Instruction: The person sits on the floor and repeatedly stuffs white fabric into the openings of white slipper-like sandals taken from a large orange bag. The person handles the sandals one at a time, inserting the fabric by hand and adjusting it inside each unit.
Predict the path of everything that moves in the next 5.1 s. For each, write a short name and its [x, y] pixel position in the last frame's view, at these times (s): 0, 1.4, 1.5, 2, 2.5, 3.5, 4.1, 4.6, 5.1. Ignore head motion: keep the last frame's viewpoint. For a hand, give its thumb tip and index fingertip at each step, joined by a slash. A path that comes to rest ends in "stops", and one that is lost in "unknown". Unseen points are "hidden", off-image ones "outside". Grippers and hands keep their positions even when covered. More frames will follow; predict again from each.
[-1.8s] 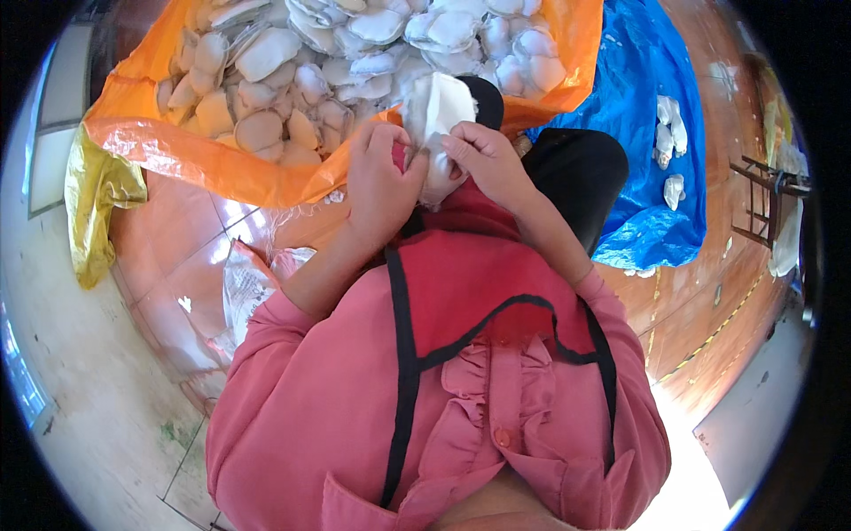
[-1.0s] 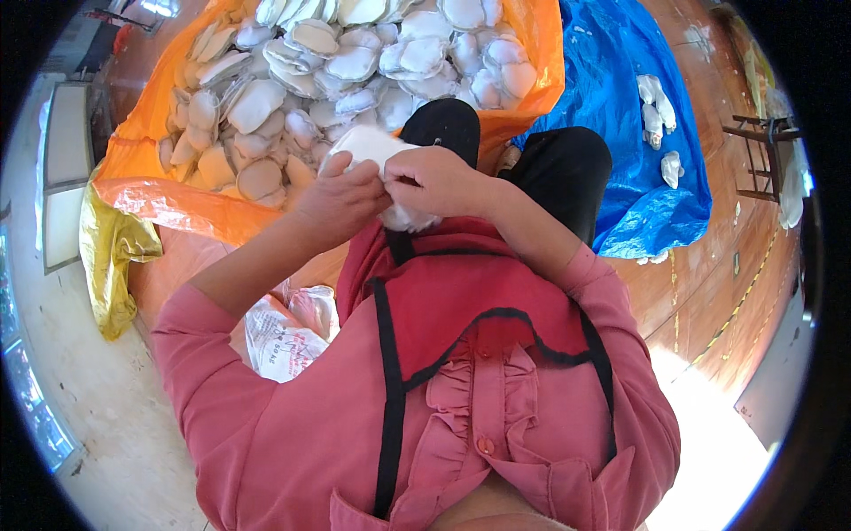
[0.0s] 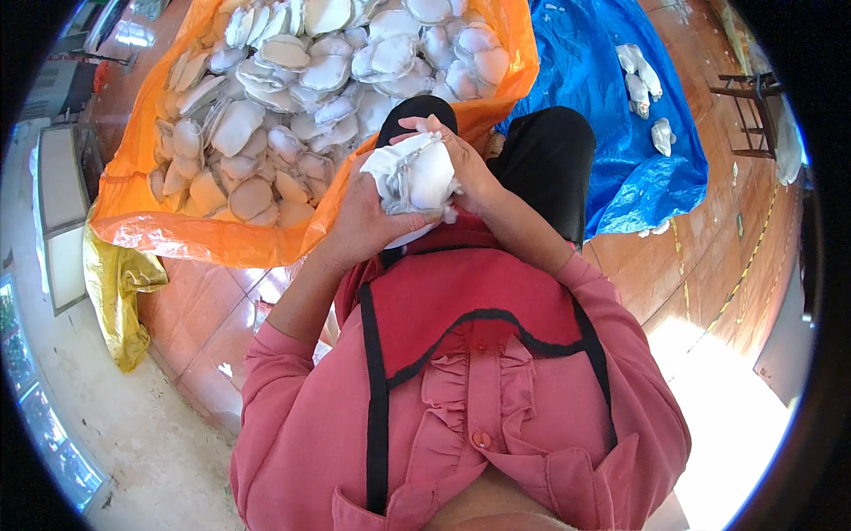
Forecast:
white fabric slipper-like piece: [412, 179] [436, 234] [437, 233] [441, 241] [431, 246] [413, 243] [388, 212] [370, 197] [379, 200]
left hand: [433, 223]/[411, 157] [402, 275]/[445, 221] [403, 273]/[445, 215] [409, 273]/[433, 224] [400, 273]/[432, 219] [409, 244]/[418, 208] [354, 197]/[348, 175] [320, 186]/[343, 167] [336, 184]/[343, 164]
right hand: [438, 122]/[404, 125] [395, 183]/[397, 204] [402, 173]/[402, 199] [435, 195]/[429, 214] [474, 227]/[415, 218] [432, 232]/[421, 220] [442, 199]/[426, 169] [442, 174]/[431, 161] [431, 156]/[425, 155]

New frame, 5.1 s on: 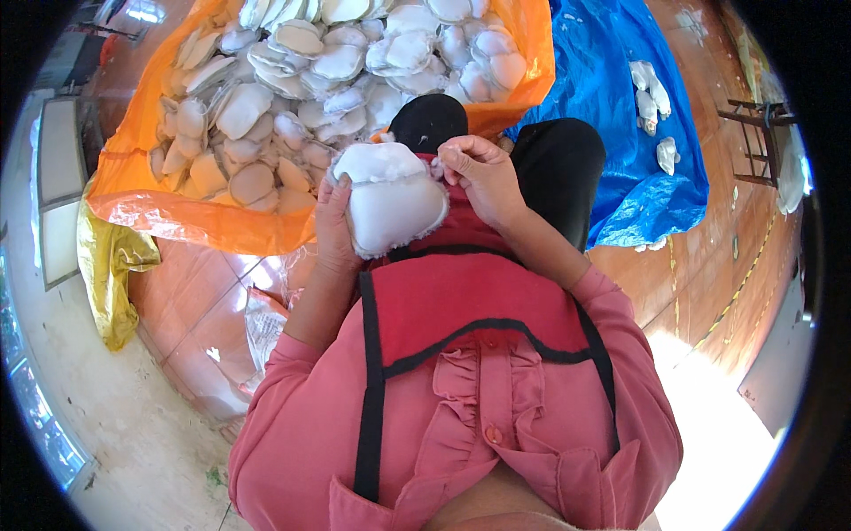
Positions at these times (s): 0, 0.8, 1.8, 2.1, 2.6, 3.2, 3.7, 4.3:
white fabric slipper-like piece: [388, 196] [402, 194] [405, 191] [406, 190] [418, 203] [426, 187] stops
left hand: [345, 176]/[353, 157] [383, 190]/[369, 171] [395, 194]/[376, 172] [400, 191]/[380, 170] [420, 212]/[403, 181] [426, 185]/[408, 164] [438, 196]/[419, 173] [432, 188]/[411, 168]
right hand: [445, 156]/[438, 154] [424, 181]/[421, 137] [439, 152]/[437, 149] [432, 168]/[433, 163] [447, 207]/[460, 220] [449, 165]/[450, 159] [462, 218]/[443, 185] [463, 171]/[457, 156]

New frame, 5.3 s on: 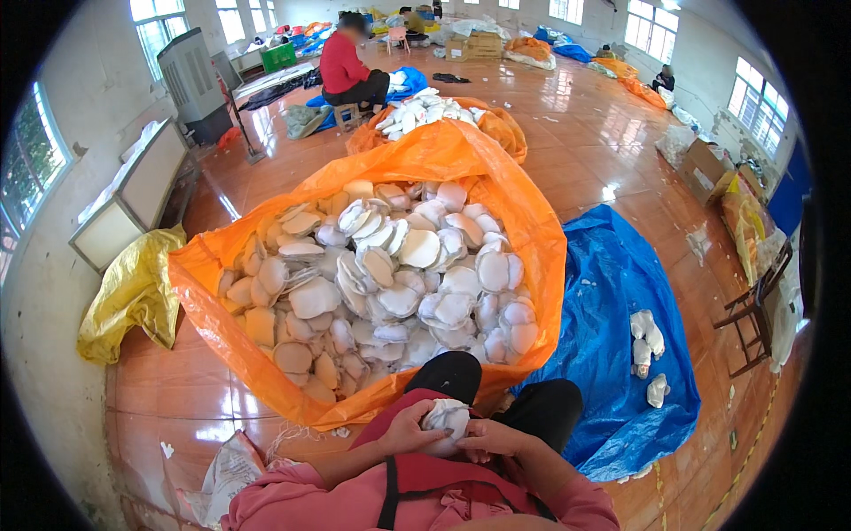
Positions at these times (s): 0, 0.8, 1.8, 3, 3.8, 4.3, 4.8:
white fabric slipper-like piece: [445, 425] [441, 428] [441, 447] [443, 464] [432, 455] [434, 440] [407, 443]
left hand: [448, 432]/[443, 409] [440, 444]/[436, 414] [432, 453]/[442, 443] [455, 453]/[445, 459] [411, 470]/[424, 449] [433, 456]/[430, 434] [408, 459]/[410, 434]
right hand: [455, 443]/[455, 444] [461, 445]/[457, 437] [447, 415]/[425, 430] [454, 435]/[430, 454] [445, 470]/[417, 444] [430, 438]/[431, 432] [416, 441]/[417, 431]

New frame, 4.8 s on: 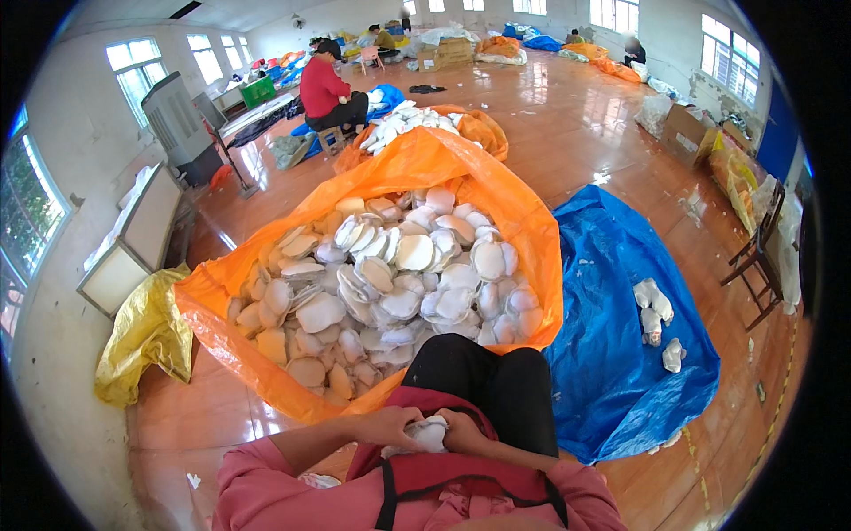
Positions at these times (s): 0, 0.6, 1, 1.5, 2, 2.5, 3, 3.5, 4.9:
white fabric slipper-like piece: [422, 435] [415, 443] [412, 439] [413, 441] [413, 443] [410, 443] [414, 439] [417, 422] [445, 419]
left hand: [422, 449]/[422, 426] [414, 458]/[413, 433] [406, 454]/[405, 430] [412, 448]/[409, 428] [391, 465]/[403, 446] [397, 464]/[407, 435] [400, 451]/[408, 425] [415, 430]/[411, 404] [442, 402]/[438, 396]
right hand: [431, 434]/[431, 424] [426, 445]/[415, 431] [420, 442]/[412, 431] [412, 432]/[417, 426] [429, 457]/[410, 438] [429, 454]/[409, 432] [427, 446]/[410, 426] [426, 426]/[415, 410] [446, 426]/[447, 404]

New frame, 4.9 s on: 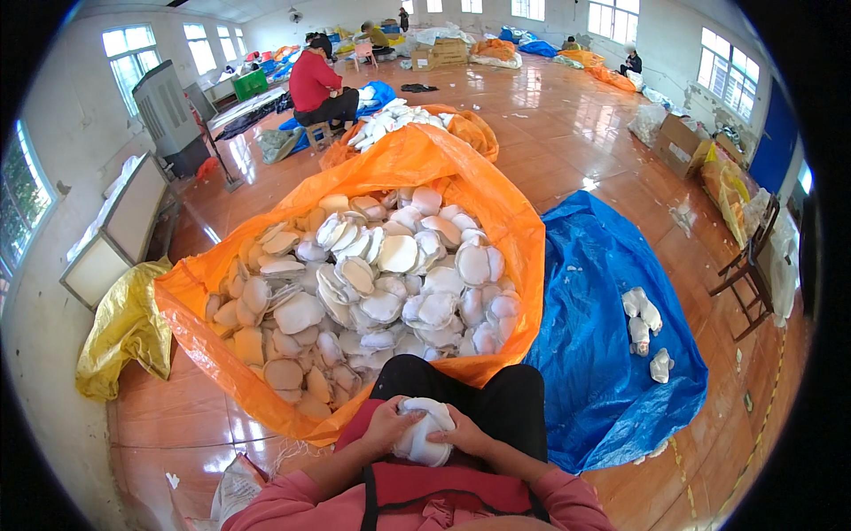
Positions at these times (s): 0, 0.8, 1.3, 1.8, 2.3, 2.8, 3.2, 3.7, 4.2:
white fabric slipper-like piece: [425, 430] [431, 436] [430, 441] [420, 434] [414, 437] [416, 450] stops
left hand: [423, 412]/[419, 405] [421, 423]/[418, 419] [420, 438]/[415, 432] [409, 412]/[402, 414] [414, 429]/[406, 415] [406, 449]/[394, 430] [406, 452]/[394, 434] stops
right hand: [427, 437]/[428, 413] [423, 437]/[425, 423] [418, 445]/[418, 426] [412, 438]/[424, 416] [408, 447]/[424, 417] [426, 456]/[421, 430] [425, 456]/[420, 432] [427, 459]/[418, 435] [419, 454]/[424, 439]

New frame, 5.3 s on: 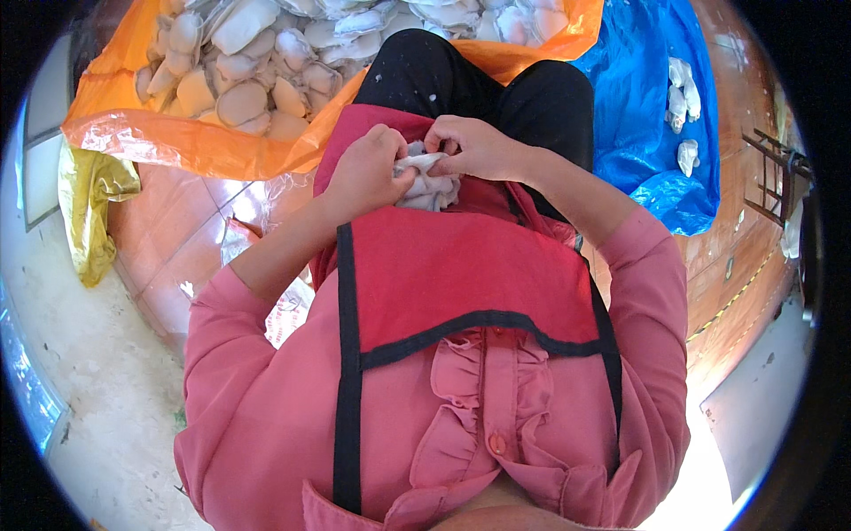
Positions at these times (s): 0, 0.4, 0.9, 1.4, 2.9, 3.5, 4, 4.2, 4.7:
white fabric slipper-like piece: [425, 181] [424, 176] [419, 178] [423, 176] [430, 177] [437, 170] [442, 176] [448, 181] [430, 91]
left hand: [408, 167]/[398, 152] [407, 158]/[398, 149] [400, 198]/[398, 164] [400, 194]/[405, 156] [415, 175]/[419, 150] [412, 160]/[431, 144] [421, 160]/[443, 150] [433, 162]/[458, 158] [458, 154]/[511, 113]
right hand: [434, 171]/[433, 156] [422, 159]/[427, 146] [445, 193]/[425, 160] [445, 176]/[428, 150] [424, 151]/[435, 150] [461, 123]/[455, 141] [445, 158]/[455, 158] [454, 172]/[473, 171] [473, 100]/[456, 112]

